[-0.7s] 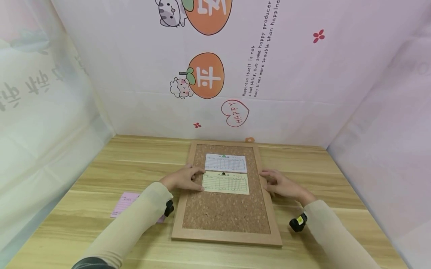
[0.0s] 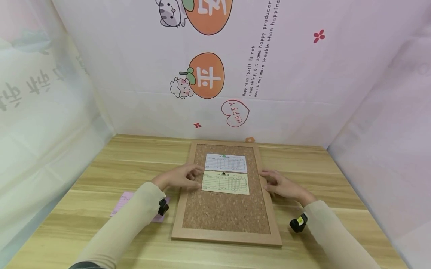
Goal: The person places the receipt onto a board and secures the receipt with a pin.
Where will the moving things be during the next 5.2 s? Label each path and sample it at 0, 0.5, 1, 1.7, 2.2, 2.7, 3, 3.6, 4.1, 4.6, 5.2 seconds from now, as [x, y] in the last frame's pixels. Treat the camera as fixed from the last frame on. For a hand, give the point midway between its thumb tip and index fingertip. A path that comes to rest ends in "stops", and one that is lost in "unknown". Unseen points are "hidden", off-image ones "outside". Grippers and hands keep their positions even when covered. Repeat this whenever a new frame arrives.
pink paper receipt: [125, 202] [125, 202] [125, 202] [125, 202] [125, 202] [125, 202] [141, 207] stops
left hand: [206, 177] [200, 178] [185, 179] [163, 185] [150, 191] [141, 197] [139, 198] stops

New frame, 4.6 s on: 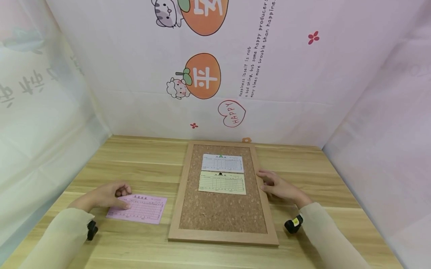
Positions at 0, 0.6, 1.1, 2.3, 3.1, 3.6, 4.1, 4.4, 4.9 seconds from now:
pink paper receipt: [137, 208] [138, 207] [138, 207] [137, 199] [142, 193] [142, 188] [148, 184] [156, 184] [168, 182]
left hand: [134, 202] [135, 202] [135, 200] [133, 189] [136, 181] [137, 176] [142, 173] [149, 173] [162, 171]

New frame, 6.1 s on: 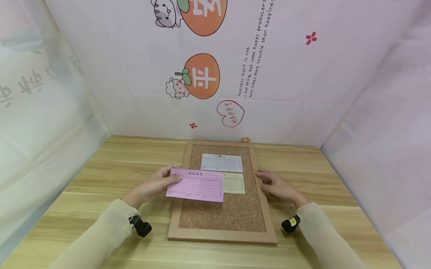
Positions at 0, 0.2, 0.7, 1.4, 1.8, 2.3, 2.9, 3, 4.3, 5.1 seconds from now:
pink paper receipt: [195, 185] [198, 186] [204, 186] [211, 188] [214, 189] [216, 190] [219, 190] [219, 190] [222, 203] [222, 207]
left hand: [188, 176] [191, 177] [196, 178] [203, 180] [206, 180] [208, 181] [209, 180] [207, 179] [207, 199] [208, 203]
right hand: [262, 179] [262, 178] [262, 178] [254, 185] [251, 187] [246, 191] [245, 191] [245, 191] [248, 204] [248, 207]

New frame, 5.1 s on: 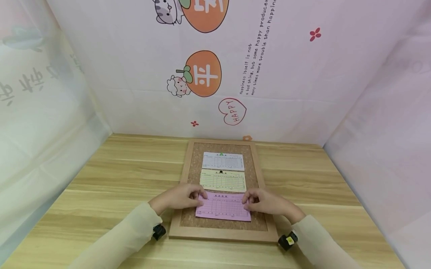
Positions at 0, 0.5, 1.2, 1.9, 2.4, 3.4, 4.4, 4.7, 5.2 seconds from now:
right hand: [249, 206] [249, 206] [249, 207] [248, 206] [249, 205] [273, 194] [299, 200] [301, 204] [298, 206]

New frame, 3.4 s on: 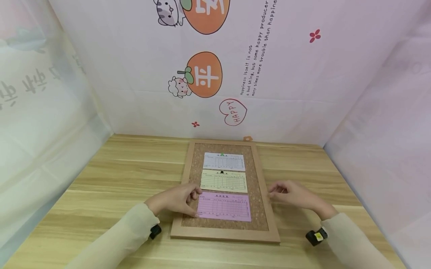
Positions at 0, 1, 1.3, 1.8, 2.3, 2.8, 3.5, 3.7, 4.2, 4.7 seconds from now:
small white push pin: hidden [296, 204] [295, 205] [294, 206] [294, 207] [294, 207] [292, 205] [290, 204] [283, 200] [274, 196]
right hand: [274, 194] [299, 200] [301, 204] [298, 206] [299, 207] [300, 207] [298, 205] [297, 203] [288, 199] [278, 194]

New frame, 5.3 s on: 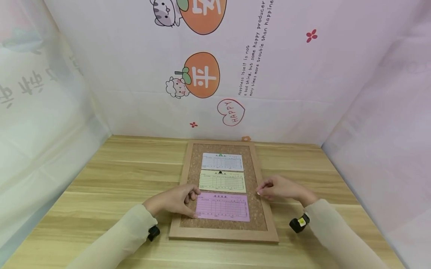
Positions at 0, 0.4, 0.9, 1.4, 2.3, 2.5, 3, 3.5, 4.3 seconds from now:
small white push pin: [259, 194] [249, 192] [238, 191] [228, 194] [219, 193] stops
right hand: [263, 192] [254, 192] [244, 191] [232, 194] [224, 193] stops

